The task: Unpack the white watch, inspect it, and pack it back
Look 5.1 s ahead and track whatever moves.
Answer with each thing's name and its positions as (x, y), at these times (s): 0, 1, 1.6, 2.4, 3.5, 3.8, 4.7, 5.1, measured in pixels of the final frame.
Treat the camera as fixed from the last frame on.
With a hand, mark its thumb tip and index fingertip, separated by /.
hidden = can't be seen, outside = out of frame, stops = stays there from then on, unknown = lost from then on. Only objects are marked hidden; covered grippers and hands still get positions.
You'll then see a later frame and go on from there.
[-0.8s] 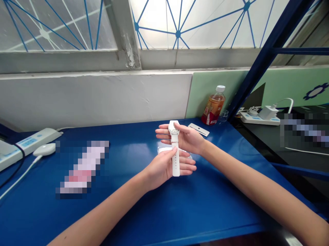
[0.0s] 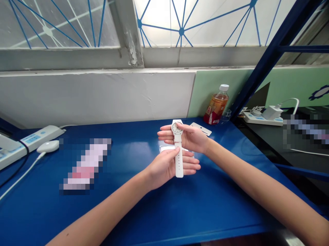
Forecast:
left hand: (181, 147)/(193, 156) (181, 146)/(192, 155) (181, 144)/(189, 149) (185, 149)/(192, 152) (183, 153)/(194, 153) (184, 153)/(194, 154) (168, 133)/(179, 136) (183, 145)/(190, 153)
right hand: (175, 124)/(162, 129) (179, 119)/(163, 129) (175, 120)/(175, 125) (173, 128)/(166, 125) (185, 114)/(164, 127) (183, 117)/(164, 127) (180, 116)/(174, 123) (176, 119)/(165, 127)

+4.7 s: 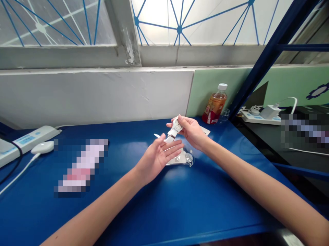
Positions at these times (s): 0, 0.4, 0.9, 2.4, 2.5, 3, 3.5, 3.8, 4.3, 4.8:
white wristwatch: (172, 133) (174, 140) (174, 141) (179, 145) (179, 145) (182, 144) (189, 146) (186, 148) (185, 150) (182, 151)
clear plastic watch pouch with white card and round tag: (178, 158) (178, 158) (178, 158) (178, 158) (178, 158) (178, 159) (176, 153) (172, 151) (174, 153) (174, 154)
left hand: (166, 133)/(177, 136) (180, 145)/(188, 153) (180, 146)/(186, 153) (170, 151)/(174, 140) (171, 152)/(175, 140) (176, 165)/(175, 139) (174, 160)/(174, 146) (172, 157)/(173, 144) (173, 161)/(175, 144) (173, 161)/(175, 144)
right hand: (178, 116)/(171, 123) (173, 119)/(162, 128) (176, 115)/(162, 127) (186, 149)/(179, 141) (185, 153)/(177, 145) (194, 147)/(186, 143) (198, 152)/(193, 148) (193, 153)/(188, 149) (193, 154)/(187, 151) (189, 154)/(184, 150)

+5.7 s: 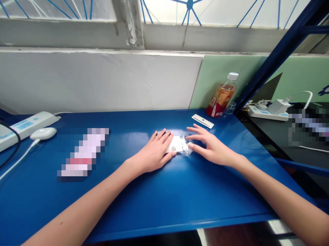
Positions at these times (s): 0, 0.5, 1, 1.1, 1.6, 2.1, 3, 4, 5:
white wristwatch: hidden hidden hidden hidden hidden hidden (187, 150) (179, 147) (180, 147)
clear plastic watch pouch with white card and round tag: (176, 144) (176, 145) (176, 145) (176, 145) (176, 145) (179, 148) (188, 153) (179, 149) (180, 150)
left hand: (176, 153)/(176, 136) (176, 153)/(176, 136) (176, 154)/(175, 137) (176, 153)/(175, 137) (176, 153)/(175, 137) (179, 157)/(182, 140) (186, 173)/(183, 134) (177, 165)/(172, 133) (177, 165)/(173, 134)
right hand: (189, 148)/(185, 141) (187, 147)/(181, 140) (185, 160)/(177, 142) (184, 162)/(177, 142) (182, 163)/(176, 142) (191, 143)/(182, 141) (188, 134)/(186, 135) (186, 166)/(181, 134) (187, 165)/(182, 134)

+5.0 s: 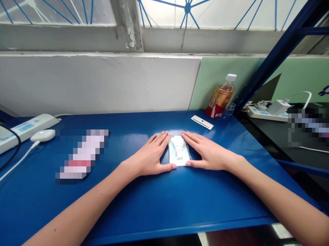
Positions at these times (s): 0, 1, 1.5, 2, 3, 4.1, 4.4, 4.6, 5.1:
clear plastic watch pouch with white card and round tag: (179, 151) (178, 151) (175, 147) (177, 148) (176, 147) (179, 143) (180, 145) (180, 149) (178, 150)
left hand: (177, 167)/(172, 135) (177, 165)/(172, 136) (165, 150)/(174, 138) (171, 155)/(171, 138) (171, 160)/(167, 136) (170, 148)/(174, 140) (170, 147)/(175, 137) (171, 149)/(174, 139) (177, 158)/(177, 140)
right hand: (187, 166)/(181, 135) (187, 165)/(181, 135) (188, 150)/(187, 145) (188, 154)/(180, 138) (190, 157)/(185, 135) (191, 147)/(183, 141) (191, 140)/(184, 132) (190, 142)/(182, 138) (184, 153)/(178, 141)

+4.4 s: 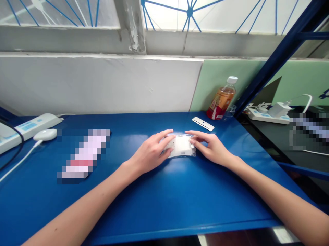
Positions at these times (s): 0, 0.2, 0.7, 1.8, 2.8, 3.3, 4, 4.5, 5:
white wristwatch: hidden hidden hidden hidden (187, 144) (190, 148) (194, 141) (199, 144) (208, 139)
clear plastic watch pouch with white card and round tag: (181, 146) (181, 150) (179, 151) (175, 151) (171, 147) (173, 149) (174, 148) (174, 148) (176, 151)
left hand: (171, 147)/(176, 137) (172, 150)/(175, 140) (179, 159)/(178, 141) (175, 160)/(173, 140) (174, 155)/(171, 139) (175, 158)/(174, 140) (176, 158)/(174, 140) (175, 157)/(173, 142) (178, 162)/(175, 139)
right hand: (192, 141)/(186, 133) (191, 143)/(183, 139) (185, 154)/(179, 142) (190, 151)/(183, 147) (192, 150)/(187, 141) (191, 156)/(186, 148) (190, 144)/(186, 137) (200, 136)/(191, 138) (208, 113)/(199, 120)

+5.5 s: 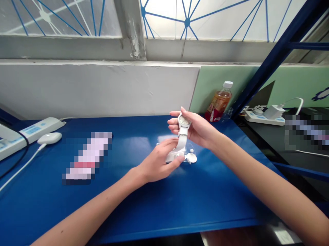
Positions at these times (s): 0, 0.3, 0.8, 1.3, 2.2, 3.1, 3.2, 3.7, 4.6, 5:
white wristwatch: (182, 135) (175, 131) (177, 137) (176, 135) (177, 133) (177, 130) (178, 129) (177, 134) (178, 134) (178, 136)
left hand: (183, 157)/(186, 148) (181, 141)/(186, 151) (182, 144)/(191, 151) (180, 142)/(189, 149) (179, 143)/(190, 148) (180, 140)/(186, 144) (181, 140)/(186, 143) (180, 143)/(189, 148) (185, 147)/(193, 150) (185, 148)/(193, 151)
right hand: (179, 107)/(171, 114) (177, 113)/(165, 116) (180, 117)/(165, 120) (180, 117)/(167, 119) (181, 115)/(166, 120) (183, 116)/(170, 117) (182, 114)/(171, 117) (177, 116)/(171, 119) (175, 121)/(166, 121) (179, 118)/(166, 121)

